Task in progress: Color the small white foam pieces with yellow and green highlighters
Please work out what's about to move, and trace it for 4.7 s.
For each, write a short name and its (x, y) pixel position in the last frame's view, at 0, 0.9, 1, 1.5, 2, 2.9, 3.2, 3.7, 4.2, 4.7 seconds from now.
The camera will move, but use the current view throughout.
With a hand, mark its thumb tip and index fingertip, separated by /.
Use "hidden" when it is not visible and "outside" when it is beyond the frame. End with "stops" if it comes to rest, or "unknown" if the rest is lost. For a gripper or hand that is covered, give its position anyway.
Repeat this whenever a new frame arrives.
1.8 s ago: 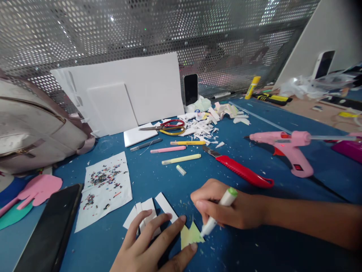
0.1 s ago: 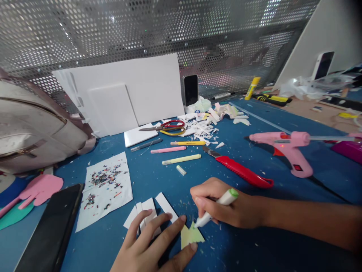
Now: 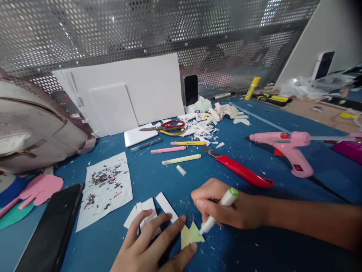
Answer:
white highlighter with green end: (219, 211) (219, 212) (221, 215) (218, 216) (217, 216) (218, 213) (215, 209) (219, 208) (219, 179) (222, 173)
yellow crown-shaped foam piece: (191, 235) (191, 235) (191, 235) (191, 235) (191, 235) (191, 235) (191, 235) (191, 235) (191, 239) (199, 228)
left hand: (177, 251)/(201, 245) (176, 253)/(202, 245) (177, 254)/(202, 246) (177, 254)/(201, 246) (176, 253)/(201, 245) (179, 250)/(201, 245) (179, 250)/(201, 245) (179, 249)/(200, 248) (181, 267)/(172, 266) (195, 252)/(174, 258)
right hand: (195, 206)/(214, 222) (197, 208)/(218, 225) (197, 210)/(217, 225) (195, 213)/(214, 227) (194, 211)/(212, 227) (194, 209)/(210, 224) (192, 203)/(208, 222) (194, 196)/(212, 217) (205, 164)/(209, 187) (210, 160)/(212, 180)

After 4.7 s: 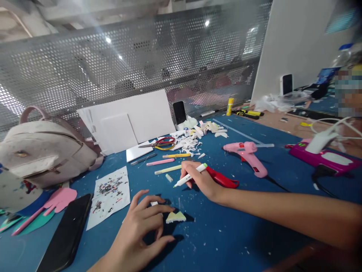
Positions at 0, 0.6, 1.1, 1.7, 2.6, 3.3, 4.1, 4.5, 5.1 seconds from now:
white highlighter with green end: (191, 175) (193, 175) (193, 171) (194, 166) (187, 174) (191, 178) (173, 163) (159, 162) (159, 162)
translucent green highlighter cap: (169, 178) (169, 178) (169, 178) (169, 178) (167, 180) (176, 187) hidden hidden hidden
yellow crown-shaped foam piece: (176, 218) (182, 222) (175, 218) (170, 204) (170, 204) (170, 204) (170, 204) (169, 203) (169, 196)
white rectangular foam strip: (154, 204) (154, 204) (154, 204) (154, 204) (154, 204) (154, 204) (154, 204) (157, 208) (161, 209)
left hand: (172, 235)/(156, 239) (177, 228)/(163, 236) (173, 223)/(176, 207) (165, 192)/(177, 185) (167, 181)/(167, 180) (177, 188)/(178, 195) (165, 166)/(165, 162) (157, 206)/(157, 186) (159, 221)/(155, 182)
right hand: (182, 166)/(185, 181) (184, 165)/(185, 180) (185, 162)/(186, 175) (187, 156)/(186, 164) (180, 163)/(182, 175) (180, 172)/(180, 180) (173, 185)/(173, 180) (174, 213)/(160, 189) (171, 203)/(160, 184)

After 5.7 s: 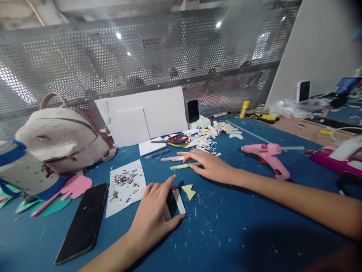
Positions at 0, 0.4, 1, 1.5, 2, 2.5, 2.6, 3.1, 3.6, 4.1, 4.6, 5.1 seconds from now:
pale yellow highlighter: (187, 165) (178, 168) (184, 166) (190, 163) (207, 169) (201, 189) (199, 188) (198, 185) (197, 185) (198, 188) stops
white rectangular foam strip: (179, 202) (175, 207) (174, 208) (173, 207) (178, 213) (178, 198) (178, 197) (179, 195) (179, 197) stops
left hand: (180, 212)/(177, 177) (180, 213)/(176, 179) (180, 213)/(176, 180) (180, 213)/(176, 180) (188, 226)/(181, 190) (182, 231)/(183, 212) (182, 231)/(183, 212) (173, 219)/(184, 211) (180, 229)/(184, 211) stops
right hand: (191, 165)/(184, 164) (175, 168)/(177, 168) (177, 171)/(179, 174) (194, 169)/(181, 159) (194, 169)/(194, 163) (194, 178)/(200, 189) (192, 180)/(199, 190) (190, 185)/(198, 192) stops

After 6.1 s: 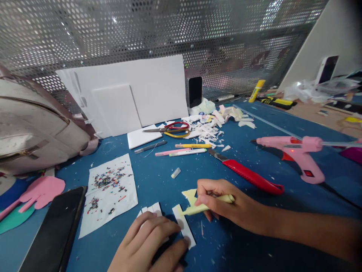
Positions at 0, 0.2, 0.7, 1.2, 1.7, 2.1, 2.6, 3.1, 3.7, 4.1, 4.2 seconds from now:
pale yellow highlighter: (208, 205) (207, 201) (212, 211) (213, 211) (211, 205) (214, 212) (217, 222) (219, 223) (214, 212) (212, 211) (207, 201)
right hand: (196, 197)/(207, 211) (197, 196)/(206, 209) (198, 197)/(206, 215) (199, 196)/(205, 215) (201, 193)/(208, 213) (200, 198)/(208, 220) (201, 206)/(211, 229) (203, 201)/(213, 226) (203, 198)/(211, 222) (199, 197)/(206, 215) (198, 197)/(201, 208)

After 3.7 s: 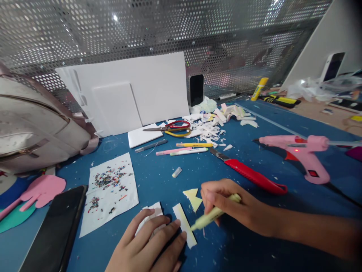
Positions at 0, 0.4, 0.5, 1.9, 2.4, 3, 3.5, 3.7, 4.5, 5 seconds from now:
pale yellow highlighter: (216, 212) (214, 212) (209, 201) (208, 199) (208, 199) (211, 203) (210, 203) (207, 200) (218, 219) (222, 225)
right hand: (205, 198)/(213, 222) (201, 197)/(208, 215) (200, 198)/(203, 208) (200, 191)/(198, 209) (202, 190)/(198, 210) (203, 188)/(201, 210) (200, 191)/(199, 209) (200, 192)/(199, 208) (206, 200)/(210, 229) (208, 201)/(213, 232)

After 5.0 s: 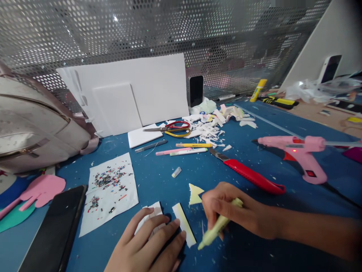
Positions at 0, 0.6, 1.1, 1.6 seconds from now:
pale yellow highlighter: (221, 224) (219, 225) (211, 203) (206, 199)
right hand: (208, 200)/(212, 231) (207, 203)/(211, 233) (202, 192)/(203, 210) (201, 192)/(202, 207)

